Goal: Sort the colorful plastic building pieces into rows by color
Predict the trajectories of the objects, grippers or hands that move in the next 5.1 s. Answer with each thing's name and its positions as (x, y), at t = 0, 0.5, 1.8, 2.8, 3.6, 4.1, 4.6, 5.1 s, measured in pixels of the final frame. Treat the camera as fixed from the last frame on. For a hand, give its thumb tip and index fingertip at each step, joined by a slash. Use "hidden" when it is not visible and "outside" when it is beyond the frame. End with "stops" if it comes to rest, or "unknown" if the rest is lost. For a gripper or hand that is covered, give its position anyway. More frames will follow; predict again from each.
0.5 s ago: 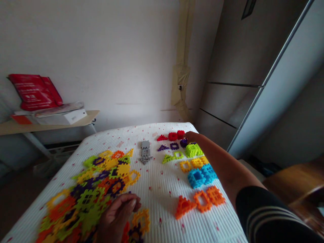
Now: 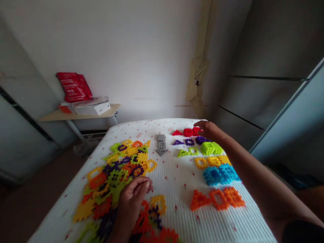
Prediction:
purple square frame piece: (137, 171) (137, 171) (167, 184) (191, 141) stops
left hand: (147, 182)/(148, 183) (125, 179)/(129, 173) (174, 190)/(172, 180) (162, 185)/(151, 167) (162, 187)/(157, 172) (163, 188)/(159, 174) (162, 187)/(158, 174) (135, 179)/(139, 175)

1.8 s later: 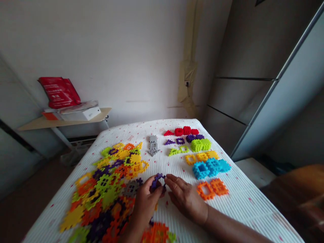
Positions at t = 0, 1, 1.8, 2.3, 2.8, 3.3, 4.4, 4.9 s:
purple square frame piece: (158, 182) (181, 140) stops
left hand: (164, 186)/(163, 178) (152, 183)/(142, 167) (153, 185)/(149, 172) (153, 186)/(150, 173) (153, 185)/(149, 173) (125, 179)/(129, 175) (106, 177)/(108, 169) (111, 176)/(109, 162)
right hand: (173, 191)/(164, 180) (185, 147)/(180, 139) (183, 142)/(180, 138) (182, 139)/(181, 137) unknown

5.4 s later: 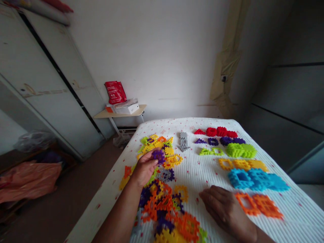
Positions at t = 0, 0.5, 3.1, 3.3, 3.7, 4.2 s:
purple toothed square piece: (158, 157) (180, 173) (237, 140) stops
solid purple square piece: (140, 157) (140, 157) (140, 157) (140, 157) (147, 158) (154, 154)
left hand: (158, 161)/(159, 148) (179, 170)/(178, 164) (180, 173)/(181, 172) (165, 165)/(167, 164) (150, 160)/(147, 162) (153, 159)/(150, 153)
right hand: (208, 200)/(201, 198) (206, 196)/(199, 189) (231, 130)/(223, 122) (224, 133)/(218, 124) (204, 202)/(192, 198) (200, 201)/(192, 199)

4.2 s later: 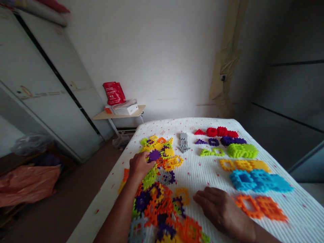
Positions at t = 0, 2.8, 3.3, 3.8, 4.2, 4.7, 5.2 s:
solid purple square piece: (154, 156) (239, 140) stops
purple square frame piece: hidden (150, 163) (150, 163) (149, 162) (148, 162) (165, 162) (177, 175)
left hand: (154, 161)/(149, 155) (184, 183)/(182, 170) (172, 178)/(176, 167) (148, 166)/(147, 164) (148, 163)/(148, 166) (162, 159)/(164, 158) (177, 174)/(178, 170)
right hand: (202, 205)/(194, 202) (235, 127)/(235, 123) (239, 125)/(236, 122) (227, 162)/(218, 149) (216, 192)/(201, 181) (214, 188)/(200, 179) (192, 174)/(186, 172)

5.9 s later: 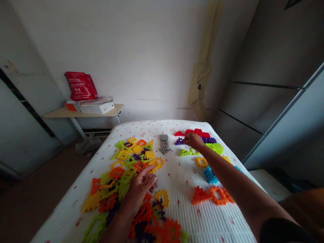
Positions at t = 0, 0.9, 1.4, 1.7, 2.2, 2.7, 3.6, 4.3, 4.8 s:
purple square frame piece: (181, 140) hidden hidden (192, 142) (192, 142) (192, 142) (192, 142) hidden hidden
purple square frame piece: (137, 157) (137, 157) (137, 157) (137, 157) (136, 158) (141, 156) (170, 172) (182, 140) hidden
left hand: (157, 176)/(155, 167) (156, 177)/(156, 171) (132, 162)/(136, 159) (132, 157)/(132, 157) (132, 160)/(132, 158) (138, 159)/(137, 155) (166, 175)/(167, 169) (127, 175)/(128, 172) (127, 175)/(128, 172)
right hand: (185, 142)/(185, 142) (183, 143)/(186, 142) (183, 145)/(181, 142) (190, 172)/(187, 166) (192, 167)/(188, 161) (190, 169)/(187, 164) (177, 173)/(177, 172) (185, 142)/(186, 140) (183, 142)/(186, 140)

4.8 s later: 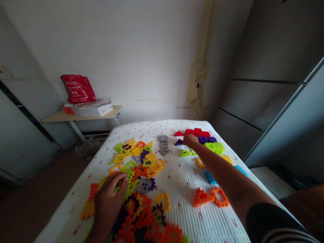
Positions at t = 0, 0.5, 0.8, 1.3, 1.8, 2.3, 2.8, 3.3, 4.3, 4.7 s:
solid purple square piece: (144, 155) (144, 155) (144, 155) (144, 155) (149, 151) (151, 149) (155, 164) (169, 171) (184, 181) (188, 183)
left hand: (125, 180)/(126, 176) (125, 179)/(127, 176) (131, 165)/(137, 163) (145, 154)/(144, 148) (149, 156)/(145, 149) (149, 153)/(144, 148) (156, 168)/(148, 163) (162, 175)/(156, 177) (170, 180)/(165, 188) (174, 182)/(171, 188)
right hand: (183, 142)/(186, 140) (183, 143)/(185, 140) (180, 145)/(179, 142) (187, 180)/(183, 175) (183, 185)/(179, 179) (183, 185)/(180, 179) (179, 182)/(174, 173) (172, 183)/(173, 167) (179, 190)/(174, 174) (181, 190)/(178, 177)

